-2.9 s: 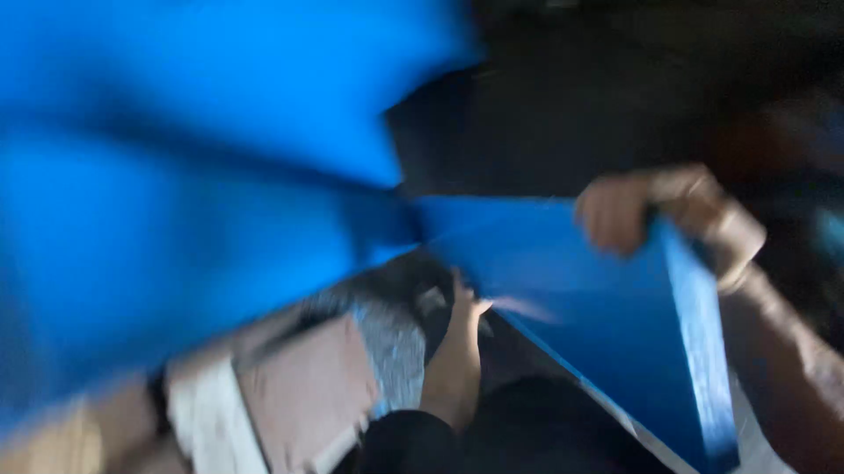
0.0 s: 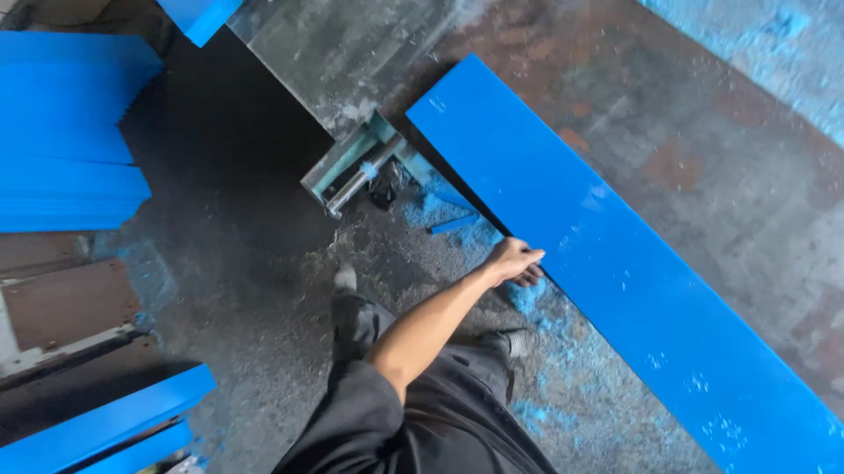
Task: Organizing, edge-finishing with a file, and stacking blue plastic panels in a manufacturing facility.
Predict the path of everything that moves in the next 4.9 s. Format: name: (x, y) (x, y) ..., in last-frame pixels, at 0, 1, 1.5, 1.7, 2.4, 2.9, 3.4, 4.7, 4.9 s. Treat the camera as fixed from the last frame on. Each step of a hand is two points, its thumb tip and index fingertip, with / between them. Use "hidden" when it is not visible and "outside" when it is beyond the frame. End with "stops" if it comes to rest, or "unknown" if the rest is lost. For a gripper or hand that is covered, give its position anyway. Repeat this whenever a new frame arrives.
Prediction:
long blue plastic panel: (620, 276) (496, 169) stops
short blue plastic panel: hidden hidden outside outside outside (297, 20) outside (187, 17) (183, 56)
stack of short blue panels: (200, 16) (200, 16) (200, 16) (200, 16) (200, 16) (200, 16) (200, 16) outside (160, 21)
left hand: (543, 257)/(538, 266) (182, 165)/(193, 170) (177, 6)/(185, 8) outside outside (256, 58)/(254, 74) outside outside/(181, 24) (153, 22)/(178, 50)
right hand: (831, 422)/(831, 419) (273, 156)/(283, 156) (236, 18)/(248, 20) outside/(278, 5) outside (307, 41)/(316, 46) (204, 51)/(223, 68) (154, 38)/(191, 54) (152, 92)/(190, 104)

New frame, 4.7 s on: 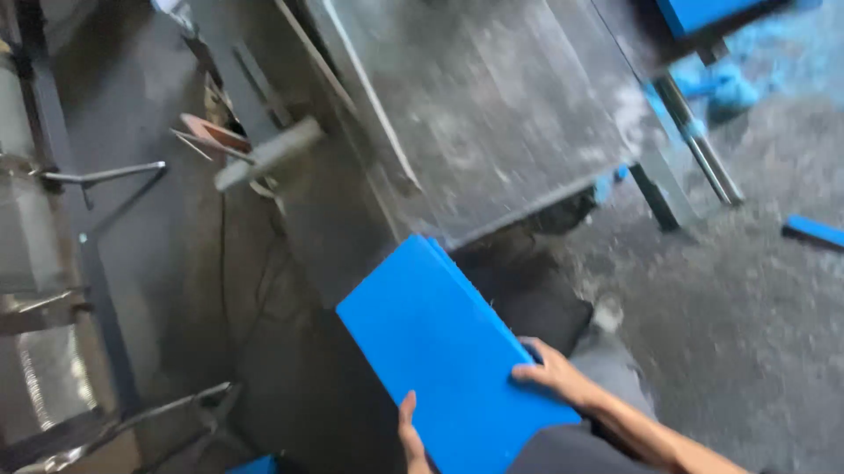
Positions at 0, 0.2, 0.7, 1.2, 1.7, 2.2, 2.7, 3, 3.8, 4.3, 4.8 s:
short blue plastic panel: (448, 362) (538, 349) outside outside hidden hidden hidden hidden hidden hidden hidden
stack of short blue panels: (475, 305) (570, 287) outside outside hidden hidden hidden hidden hidden hidden hidden
blue plastic offcut strip: outside outside outside outside outside outside (807, 142) (800, 65) stops
left hand: (409, 402)/(420, 398) (487, 387)/(497, 377) (814, 100)/(816, 92) outside (532, 136)/(525, 143) (515, 221)/(514, 224) (540, 215)/(544, 220) (550, 206)/(549, 212) (675, 229)/(671, 233) (693, 210)/(697, 219) (691, 175)/(699, 182)
right hand: (518, 383)/(513, 352) (628, 377)/(608, 345) outside outside outside outside (843, 125)/outside (828, 219)/(818, 210) outside outside outside

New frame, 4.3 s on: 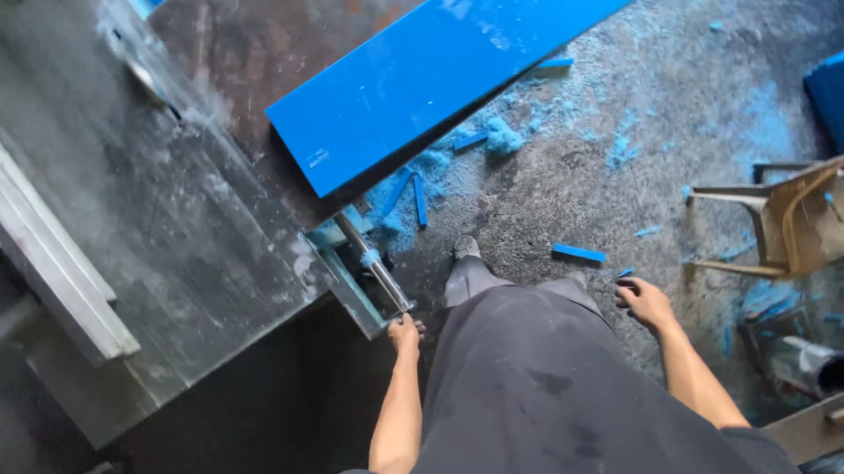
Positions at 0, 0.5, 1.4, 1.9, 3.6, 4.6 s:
long blue plastic panel: (429, 79) (429, 79) outside outside outside hidden
rusty sliding saw table: (264, 53) (264, 53) (264, 53) outside outside hidden
left hand: (407, 313)/(413, 319) (405, 281)/(415, 284) (454, 59)/(401, 52) (424, 42)/(370, 46) (397, 128)/(391, 140) (488, 278)/(484, 277)
right hand: (625, 282)/(622, 275) (612, 112)/(610, 112) outside outside unknown

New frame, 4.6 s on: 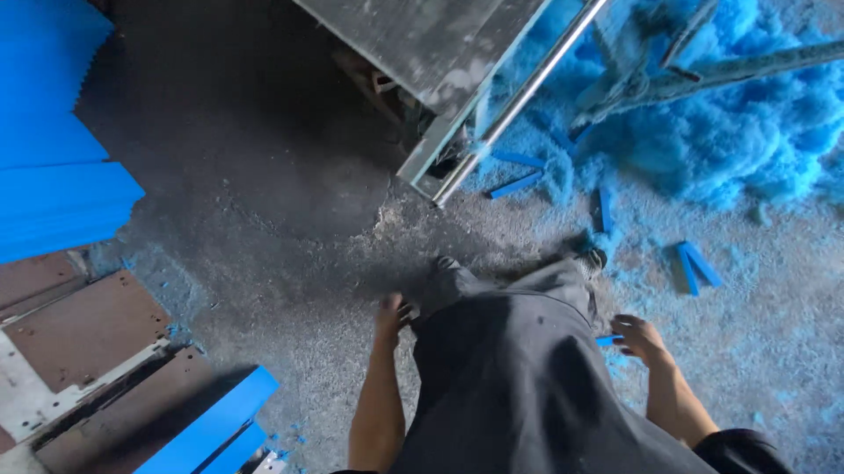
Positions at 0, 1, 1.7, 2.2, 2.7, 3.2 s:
left hand: (402, 295)/(402, 291) (264, 223)/(268, 228) (227, 126)/(233, 131) (247, 87)/(249, 92) (267, 100)/(267, 105) (371, 52)/(376, 52)
right hand: (620, 323)/(619, 315) (507, 148)/(506, 156) (541, 137)/(559, 140) (503, 181)/(508, 196) (491, 161)/(489, 173) (572, 89)/(563, 106)

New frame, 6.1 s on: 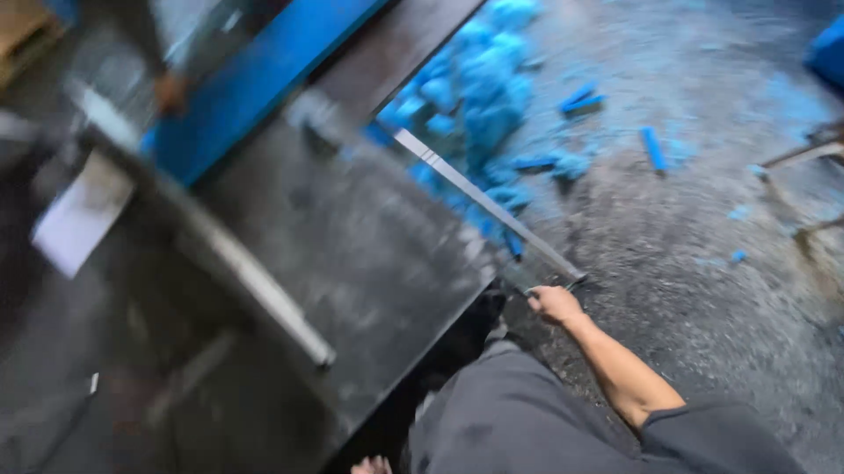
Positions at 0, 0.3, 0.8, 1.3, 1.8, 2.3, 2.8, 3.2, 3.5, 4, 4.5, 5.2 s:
left hand: (347, 460)/(358, 452) (354, 425)/(362, 420) (300, 275)/(288, 283) (284, 262)/(277, 278) (286, 263)/(280, 279) stops
right hand: (528, 307)/(527, 300) (543, 301)/(545, 287) (468, 236)/(473, 230) (438, 220)/(446, 219) stops

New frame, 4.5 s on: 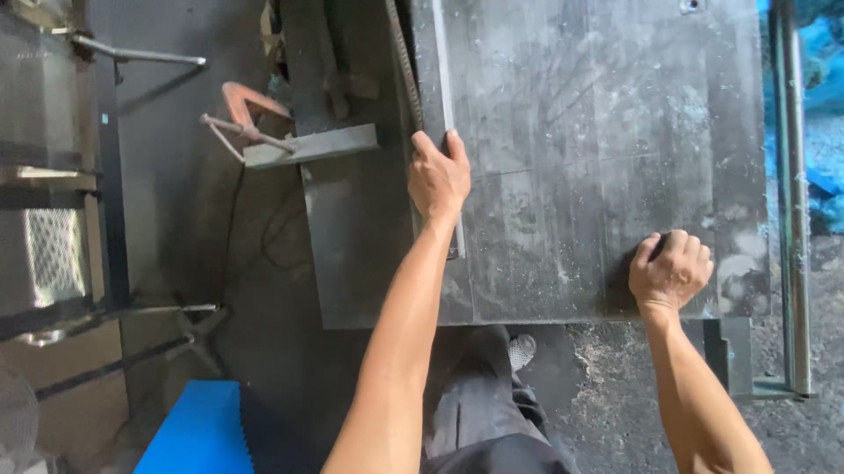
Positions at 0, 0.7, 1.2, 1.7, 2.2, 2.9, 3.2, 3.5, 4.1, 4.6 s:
left hand: (454, 132)/(430, 144) (454, 132)/(431, 145) (456, 132)/(433, 146) (459, 130)/(436, 144) (463, 129)/(440, 142) (465, 125)/(442, 139) (465, 127)/(443, 141) (463, 126)/(440, 139) (464, 129)/(440, 140) (504, 101)/(482, 62)

